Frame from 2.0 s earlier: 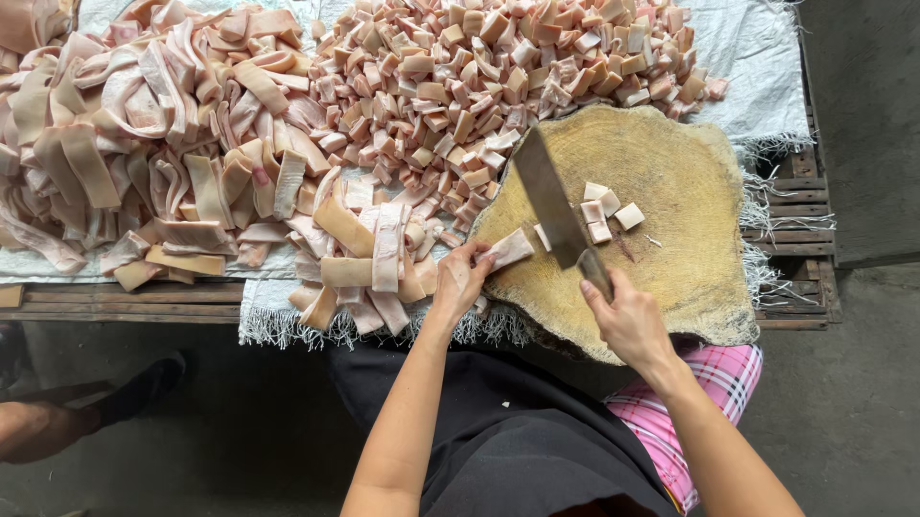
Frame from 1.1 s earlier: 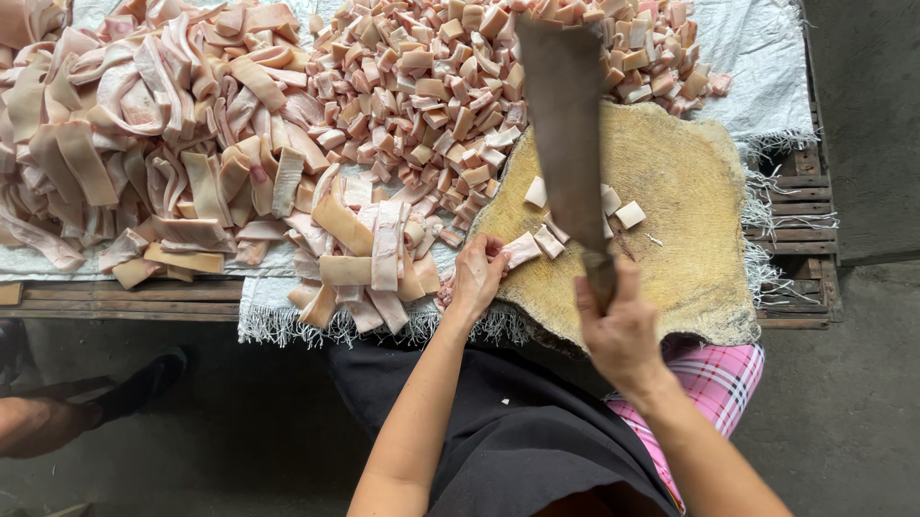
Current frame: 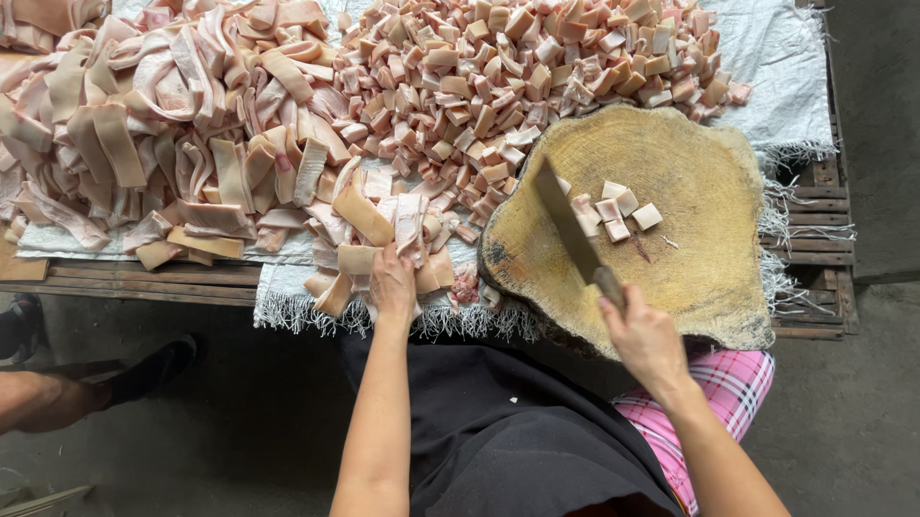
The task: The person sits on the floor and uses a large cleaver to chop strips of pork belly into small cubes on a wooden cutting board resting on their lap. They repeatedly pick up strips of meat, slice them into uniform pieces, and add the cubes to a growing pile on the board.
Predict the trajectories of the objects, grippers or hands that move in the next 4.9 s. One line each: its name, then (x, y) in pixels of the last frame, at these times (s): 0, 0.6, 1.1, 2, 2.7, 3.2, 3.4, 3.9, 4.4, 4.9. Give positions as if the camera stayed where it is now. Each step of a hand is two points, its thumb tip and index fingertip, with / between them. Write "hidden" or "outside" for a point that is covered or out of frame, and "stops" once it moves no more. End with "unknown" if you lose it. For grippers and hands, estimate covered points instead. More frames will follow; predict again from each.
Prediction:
large cleaver: (572, 230) (638, 223) (612, 222) (628, 138) (556, 221) (566, 190) (564, 228) (547, 233) (556, 208) (633, 227)
pale pork strip: (408, 230) (527, 176) (536, 248) (534, 253) (535, 254) (545, 252) (538, 257) (548, 257) (535, 258) hidden
small heap of pork cubes: (615, 211) (662, 207) (636, 209) (636, 209) (636, 209) (636, 209) (636, 209) (636, 209) (636, 209) (658, 217)
left hand: (407, 255)/(394, 245) (489, 241)/(513, 227) (504, 278)/(511, 248) (502, 257)/(499, 251) (512, 253)/(511, 248) (524, 252)/(518, 247) (524, 251)/(520, 247) (527, 253)/(523, 247) (437, 249)/(430, 235) (466, 233)/(451, 231)
right hand: (605, 302)/(621, 304) (647, 297)/(669, 298) (632, 301)/(647, 301) (624, 272)/(637, 273) (580, 295)/(602, 290) (589, 296)/(606, 290) (594, 304)/(607, 302) (576, 306)/(598, 301) (588, 309)/(598, 308) (650, 300)/(670, 302)

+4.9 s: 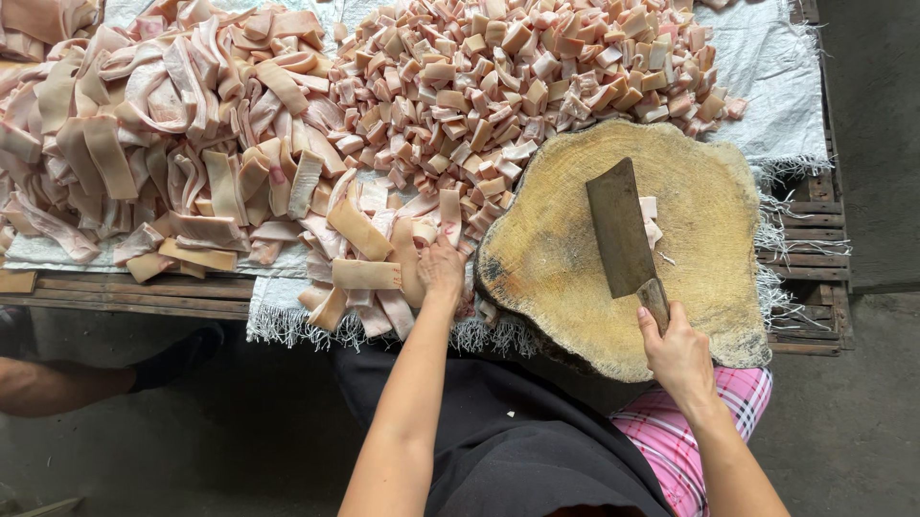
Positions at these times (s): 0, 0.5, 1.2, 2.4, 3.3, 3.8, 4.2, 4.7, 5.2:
large cleaver: (622, 234) (616, 232) (564, 191) (562, 195) (582, 183) (559, 211) (534, 243) (543, 218) (611, 225)
pinkish pork strip: (450, 223) (490, 233) (525, 258) (527, 257) (531, 259) (529, 266) (531, 269) (527, 266) hidden
small heap of pork cubes: (647, 224) (642, 223) (625, 220) (625, 220) (625, 220) (625, 220) (625, 220) (625, 220) (644, 220)
left hand: (457, 239)/(441, 238) (475, 234)/(482, 234) (487, 263)/(481, 260) (499, 264)/(492, 258) (514, 258)/(512, 251) (518, 257)/(515, 254) (515, 256)/(511, 249) (459, 259)/(459, 242) (447, 227)/(438, 210)
right hand: (640, 308)/(660, 309) (629, 310)/(650, 314) (586, 290)/(598, 287) (583, 295)/(598, 295) (608, 295)/(620, 291) (589, 303)/(602, 300) (564, 319)/(587, 313) (580, 321)/(592, 314) (627, 303)/(642, 311)

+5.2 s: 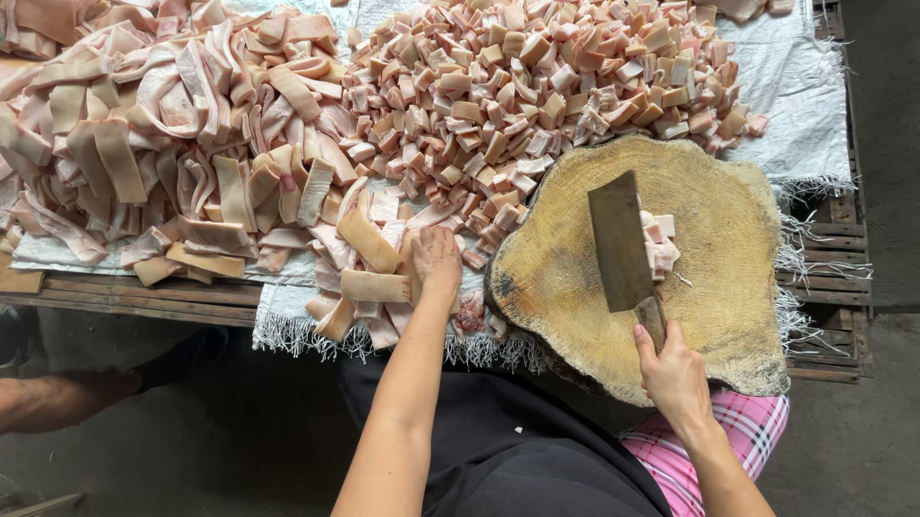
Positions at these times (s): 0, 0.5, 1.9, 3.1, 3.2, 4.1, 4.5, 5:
large cleaver: (622, 247) (617, 247) (572, 254) (562, 249) (561, 251) (683, 264) (673, 258) (546, 250)
pork strip with tan skin: (431, 230) (419, 240) (537, 287) (542, 284) (539, 286) (584, 240) (550, 269) (534, 284)
small heap of pork cubes: (657, 244) (652, 243) (633, 242) stops
left hand: (454, 240)/(446, 223) (427, 243)/(431, 235) (505, 295)/(499, 285) (517, 287)/(515, 277) (517, 289)/(514, 277) (593, 269)/(583, 256) (534, 271)/(527, 265) (516, 281)/(509, 273)
right hand: (637, 328)/(652, 335) (630, 325)/(652, 326) (595, 329)/(619, 322) (587, 330)/(608, 324) (594, 333)/(611, 331) (674, 350)/(691, 352) (672, 345)/(684, 347) (572, 328)/(594, 321)

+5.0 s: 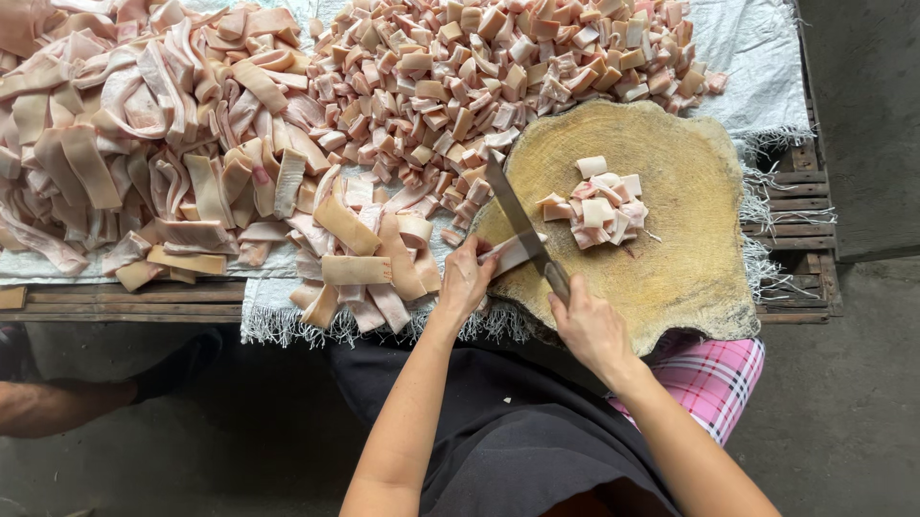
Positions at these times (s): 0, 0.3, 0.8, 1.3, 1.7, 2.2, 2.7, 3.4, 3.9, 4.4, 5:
large cleaver: (519, 220) (544, 207) (523, 228) (580, 140) (509, 219) (665, 185) (680, 207) (594, 208) (583, 220) (548, 231) (611, 213)
pork strip with tan skin: (510, 254) (518, 255) (523, 254) (529, 252) (511, 256) (547, 243) (527, 241) (506, 254) hidden hidden hidden
long pork strip: hidden hidden hidden hidden hidden hidden hidden (417, 226) (406, 223) (394, 215) (548, 251)
small heap of pork cubes: (602, 205) (602, 205) (602, 205) (602, 205) (602, 205) (602, 205) (602, 205) (602, 205) (614, 205) (622, 199) (622, 199)
left hand: (494, 255)/(486, 248) (496, 258)/(490, 253) (502, 255)/(491, 252) (497, 248)/(491, 244) (506, 256)/(498, 247) (553, 247)/(550, 230) (552, 237)/(545, 235) (398, 240)/(396, 220) (418, 242)/(425, 219) (393, 205)/(389, 189) (490, 277)/(523, 263)
right hand: (550, 293)/(572, 284) (582, 286)/(598, 284) (557, 303)/(579, 295) (594, 286)/(608, 284) (543, 292)/(567, 284) (662, 284)/(678, 288) (667, 290)/(689, 292) (619, 310)/(629, 309) (611, 296)/(631, 290) (589, 308)/(603, 301) (632, 292)/(656, 289)

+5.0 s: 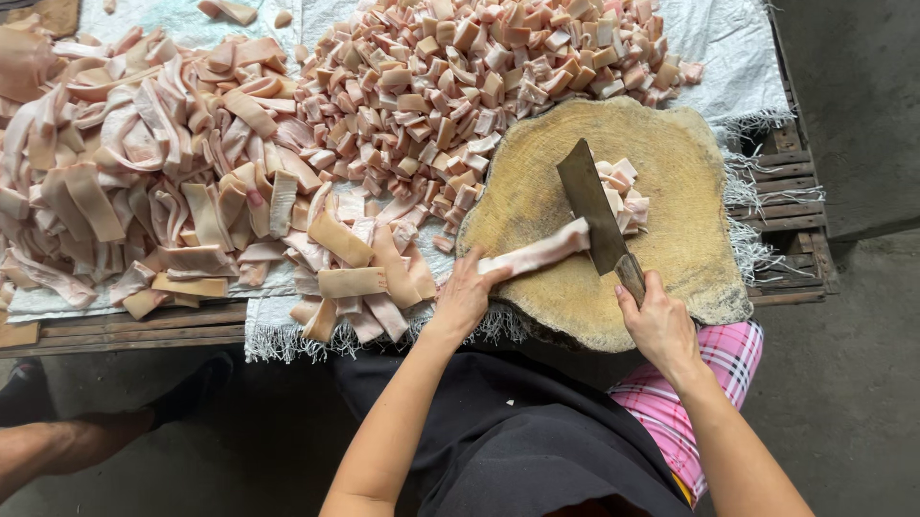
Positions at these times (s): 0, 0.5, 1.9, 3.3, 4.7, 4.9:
large cleaver: (594, 213) (572, 214) (545, 187) (542, 190) (555, 140) (521, 229)
long pork strip: (535, 253) (504, 253) (498, 257) (509, 248) (515, 242) (510, 252)
left hand: (480, 281)/(511, 266) (452, 284)/(456, 274) (459, 285)/(460, 277) (483, 263)/(479, 256) (491, 251)/(485, 247) (491, 250)/(487, 250)
right hand: (619, 288)/(642, 284) (595, 287)/(616, 281) (579, 266)/(590, 270) (579, 267)/(595, 263) (581, 277)/(597, 276) (558, 298)/(577, 289)

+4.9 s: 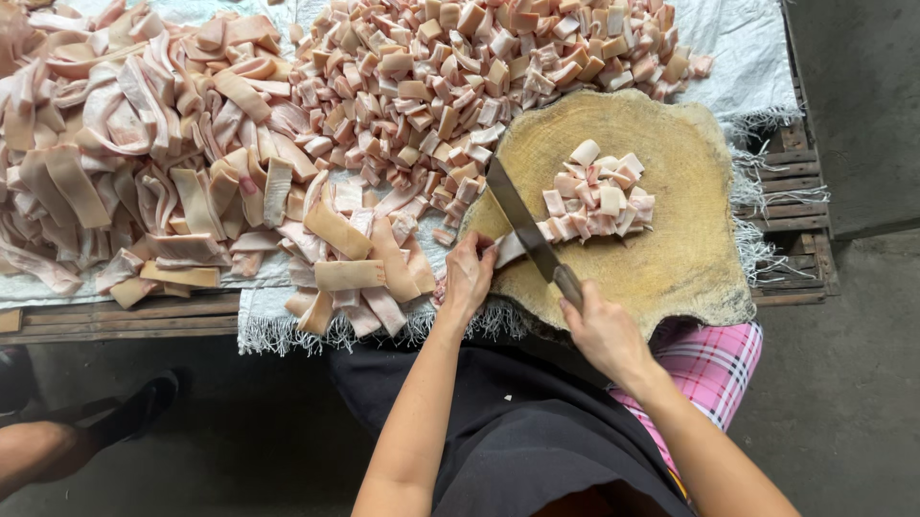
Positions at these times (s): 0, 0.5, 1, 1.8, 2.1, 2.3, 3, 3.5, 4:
large cleaver: (525, 224) (522, 211) (546, 153) (503, 245) (590, 214) (594, 206) (597, 208) (607, 209) (574, 213)
pink fatty pork strip: hidden hidden hidden hidden hidden hidden (380, 230) (415, 216) (518, 238)
small heap of pork cubes: (602, 195) (602, 195) (602, 195) (602, 195) (618, 186) (629, 184) (638, 189) stops
left hand: (492, 245)/(488, 245) (494, 243)/(494, 238) (475, 234)/(474, 228) (398, 237)/(389, 221) (404, 227)/(404, 222) (393, 231)/(394, 223) (396, 245)/(381, 233) (416, 221)/(408, 212) (492, 244)/(486, 237)
right hand: (562, 296)/(581, 287) (562, 295)/(581, 276) (574, 285)/(588, 279) (554, 325)/(568, 316) (623, 295)/(640, 299) (621, 282)/(643, 284) (618, 288)/(641, 288) (626, 291)/(651, 293) (600, 294)/(616, 284)

